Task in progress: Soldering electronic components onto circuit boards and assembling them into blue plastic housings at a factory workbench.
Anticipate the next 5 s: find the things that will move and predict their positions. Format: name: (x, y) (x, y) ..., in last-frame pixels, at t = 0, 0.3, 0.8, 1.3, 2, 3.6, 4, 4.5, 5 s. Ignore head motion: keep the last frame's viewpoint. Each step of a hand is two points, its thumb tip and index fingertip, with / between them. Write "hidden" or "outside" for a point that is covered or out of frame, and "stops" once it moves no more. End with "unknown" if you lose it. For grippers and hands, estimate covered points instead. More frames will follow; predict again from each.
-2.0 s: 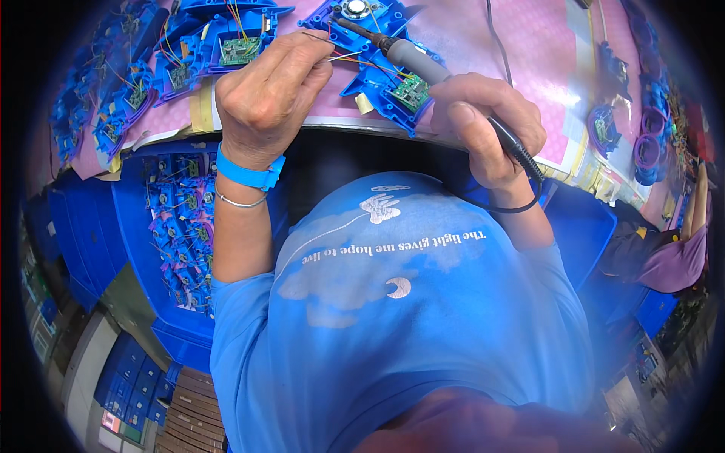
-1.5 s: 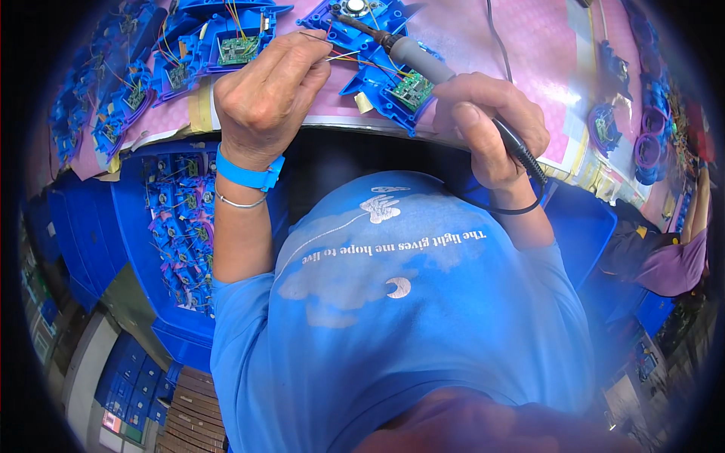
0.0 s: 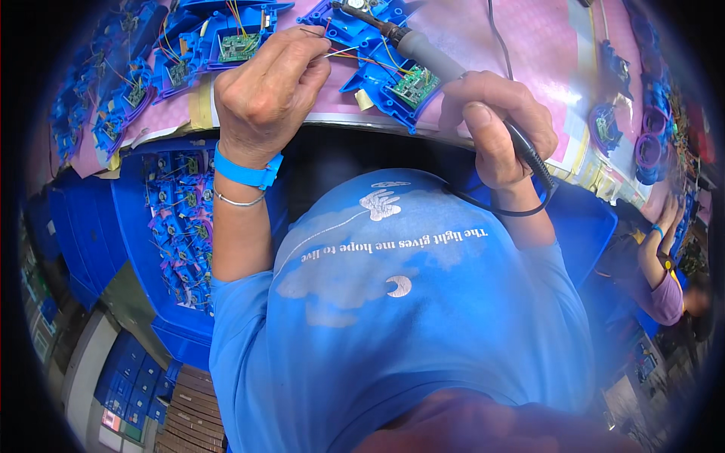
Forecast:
grey-handled soldering iron: (439, 63) (441, 64) (491, 59) (474, 62) (449, 65) (451, 68) (458, 70) (454, 70) (460, 70)
thin solder wire: (340, 52) (339, 53) (381, 24) (373, 44) (365, 50) stops
left hand: (317, 52)/(323, 42) (315, 54)/(323, 43) (355, 19)/(370, 2) (355, 43)/(371, 28) (347, 45)/(356, 30) stops
right hand: (470, 111)/(454, 83) (470, 114)/(456, 86) (511, 100)/(498, 79) (510, 113)/(496, 95) (482, 109)/(466, 83) (480, 123)/(468, 91) (486, 119)/(474, 97) (479, 115)/(467, 97) unknown

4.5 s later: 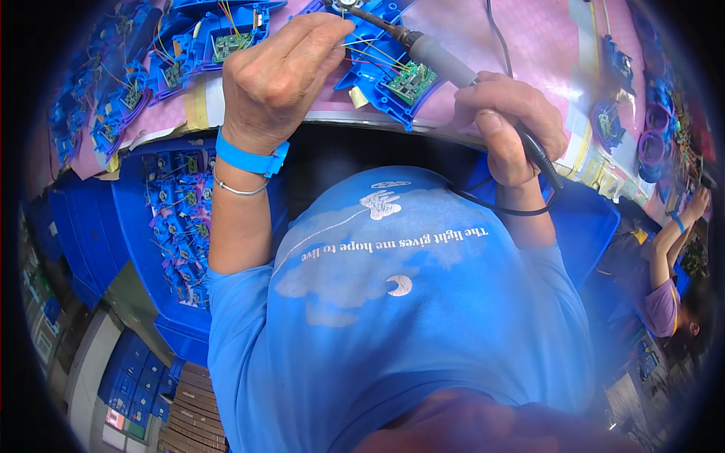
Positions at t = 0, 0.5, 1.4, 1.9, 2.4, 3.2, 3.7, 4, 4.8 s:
grey-handled soldering iron: (450, 65) (457, 65) (469, 65) (521, 76) (561, 112) (607, 82) (532, 26) (581, 98) (514, 62)
blue housing with circuit board and speaker: (382, 52) (382, 52) (382, 52) (379, 45) outside outside stops
blue housing with circuit board and speaker: (611, 100) (611, 100) (611, 100) (611, 100) (611, 100) (585, 70) (487, 42) (493, 40) (419, 35)
thin solder wire: (360, 42) (359, 42) (359, 62) hidden hidden (478, 105) (425, 26) outside (426, 27)
left hand: (338, 39)/(351, 22) (338, 41)/(350, 24) (341, 61)/(349, 43) (338, 63)/(372, 42) (215, 8)/outside (463, 74)/(499, 87) (393, 37)/(405, 15) (510, 27)/(522, 15) (443, 53)/(435, 37)

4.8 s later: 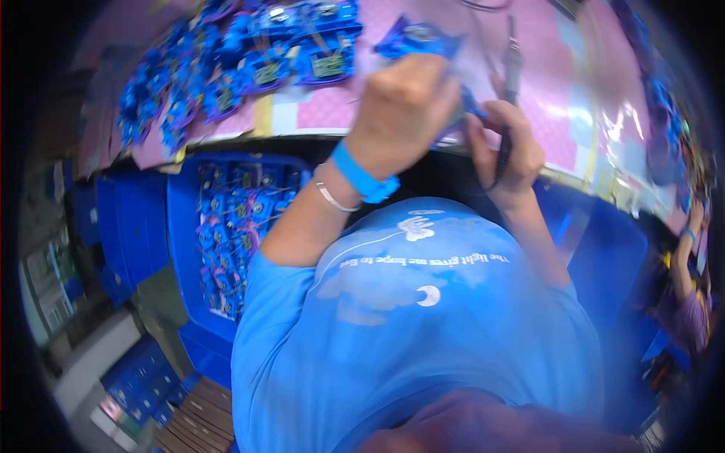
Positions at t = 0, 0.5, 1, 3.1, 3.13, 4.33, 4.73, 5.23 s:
grey-handled soldering iron: (511, 85) (542, 96) (520, 89) (464, 92) (462, 92) (459, 89) stops
blue housing with circuit board and speaker: (436, 70) (454, 83) (429, 87) stops
thin solder wire: (441, 64) (459, 85) (372, 136) (378, 59) (378, 59) (387, 109) (389, 102) (391, 92)
left hand: (453, 82)/(445, 70) (439, 89)/(431, 82) (367, 76)/(374, 46) (372, 62)/(374, 43) (373, 62)/(374, 43) (386, 107)/(387, 95) (391, 89)/(393, 71) (390, 80)/(393, 64)
right hand: (473, 118)/(491, 101) (502, 114)/(522, 101) (487, 113)/(502, 101) (482, 129)/(477, 104) (478, 128)/(474, 103) (472, 120)/(466, 99) stops

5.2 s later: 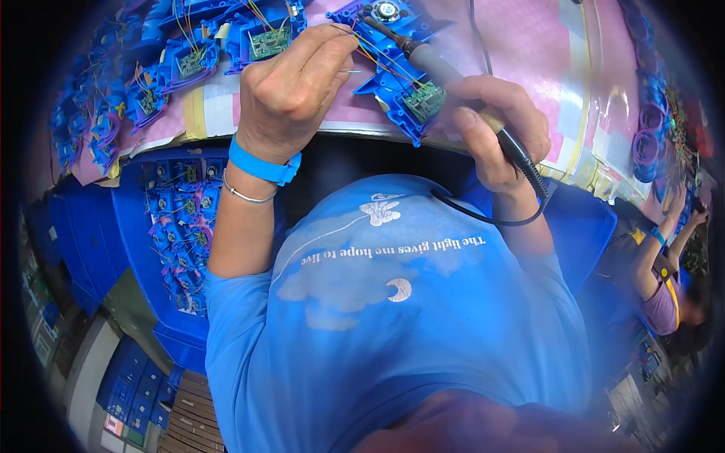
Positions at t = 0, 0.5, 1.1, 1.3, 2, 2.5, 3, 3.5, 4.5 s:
grey-handled soldering iron: (442, 71) (444, 72) (446, 72) (447, 73) (472, 81) (478, 84) (468, 83) (463, 79) (460, 85)
left hand: (348, 56)/(353, 38) (348, 54)/(354, 38) (345, 56)/(352, 39) (345, 55)/(352, 39) (381, 56)/(386, 41) (383, 66)/(384, 56) (369, 55)/(384, 38) (367, 57)/(382, 39) (361, 59)/(375, 41)
right hand: (455, 113)/(450, 87) (457, 114)/(453, 88) (461, 117)/(457, 90) (462, 119)/(459, 93) (490, 123)/(491, 92) (486, 131)/(487, 105) (482, 128)/(482, 102) (482, 122)/(480, 95) (478, 134)/(472, 106)

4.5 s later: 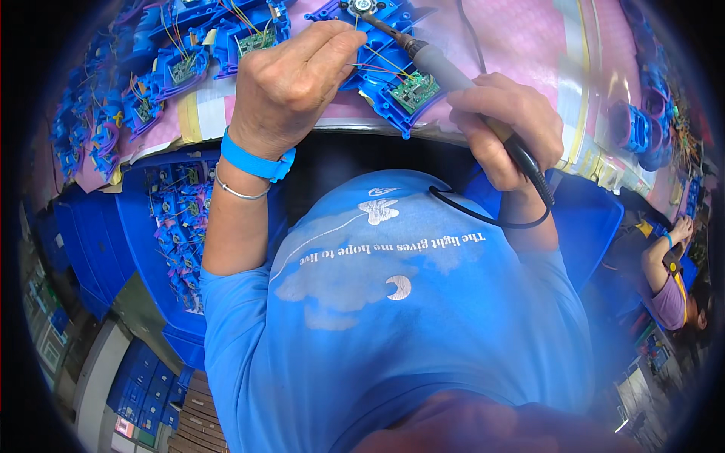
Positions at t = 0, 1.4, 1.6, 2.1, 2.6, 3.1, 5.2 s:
grey-handled soldering iron: (447, 74) (459, 68) (458, 68) (459, 68) (463, 69) (434, 70) (211, 130)
thin solder wire: hidden hidden (357, 65) (354, 65) (350, 65) hidden (287, 112)
left hand: (349, 55)/(360, 36) (350, 53)/(362, 35) (352, 52)/(365, 34) (353, 49)/(367, 33) (358, 46)/(372, 31) (375, 144)/(373, 108) (270, 146)/(255, 123)
right hand: (469, 123)/(461, 95) (478, 114)/(472, 91) (479, 111)/(473, 90) (478, 115)/(471, 88) (479, 114)/(473, 90) (433, 139)/(419, 98) (285, 106)/(279, 100)

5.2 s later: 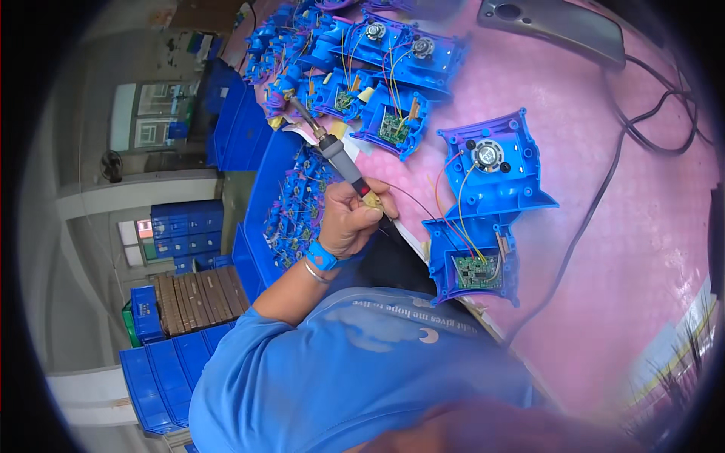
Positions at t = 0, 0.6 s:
right hand: (452, 169)/(452, 159) (463, 208)/(466, 198)

